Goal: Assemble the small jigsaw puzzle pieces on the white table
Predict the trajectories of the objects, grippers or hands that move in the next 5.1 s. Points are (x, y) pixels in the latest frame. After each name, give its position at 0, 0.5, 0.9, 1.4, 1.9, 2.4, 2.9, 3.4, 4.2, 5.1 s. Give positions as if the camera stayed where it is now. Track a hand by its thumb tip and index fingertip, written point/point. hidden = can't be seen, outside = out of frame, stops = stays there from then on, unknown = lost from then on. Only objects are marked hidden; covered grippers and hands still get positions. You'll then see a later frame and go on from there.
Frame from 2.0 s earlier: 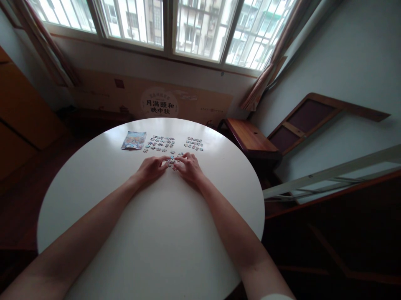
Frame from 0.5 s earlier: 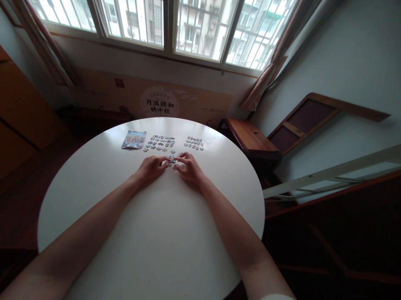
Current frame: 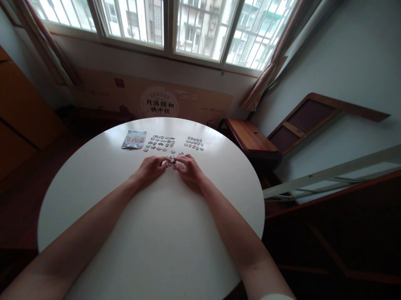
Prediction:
right hand: (175, 166)/(172, 160) (175, 165)/(172, 161) (174, 168)/(170, 161) (180, 161)/(175, 159) (178, 158)/(177, 158) (176, 160)/(175, 159) stops

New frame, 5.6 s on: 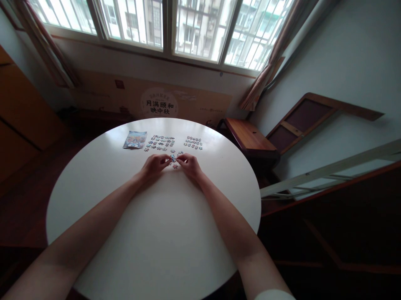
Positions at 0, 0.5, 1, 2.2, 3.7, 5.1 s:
small pale jigsaw piece: hidden (177, 159) (193, 155) (187, 150) stops
left hand: (171, 161)/(171, 161) (170, 159)/(170, 159) (151, 154)/(148, 151) (158, 156)/(159, 154) (167, 155)/(167, 154) (168, 160)/(168, 157)
right hand: (177, 160)/(175, 161) (177, 159)/(176, 160) (196, 155)/(195, 157) (185, 156)/(184, 151) (189, 154)/(185, 154) (184, 157)/(187, 151)

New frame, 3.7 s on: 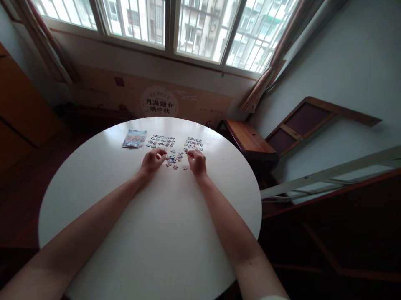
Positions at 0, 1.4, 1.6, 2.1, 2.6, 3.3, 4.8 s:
left hand: (166, 156)/(167, 154) (167, 161)/(168, 157) (168, 161)/(168, 157) (168, 161)/(169, 158) (168, 161)/(168, 157) (181, 172)/(182, 169) (170, 155)/(169, 158)
right hand: (189, 155)/(186, 155) (184, 157)/(187, 151) (185, 156)/(186, 152) (180, 160)/(180, 153) (185, 157)/(183, 156) (186, 157)/(183, 156) (173, 161)/(176, 161)

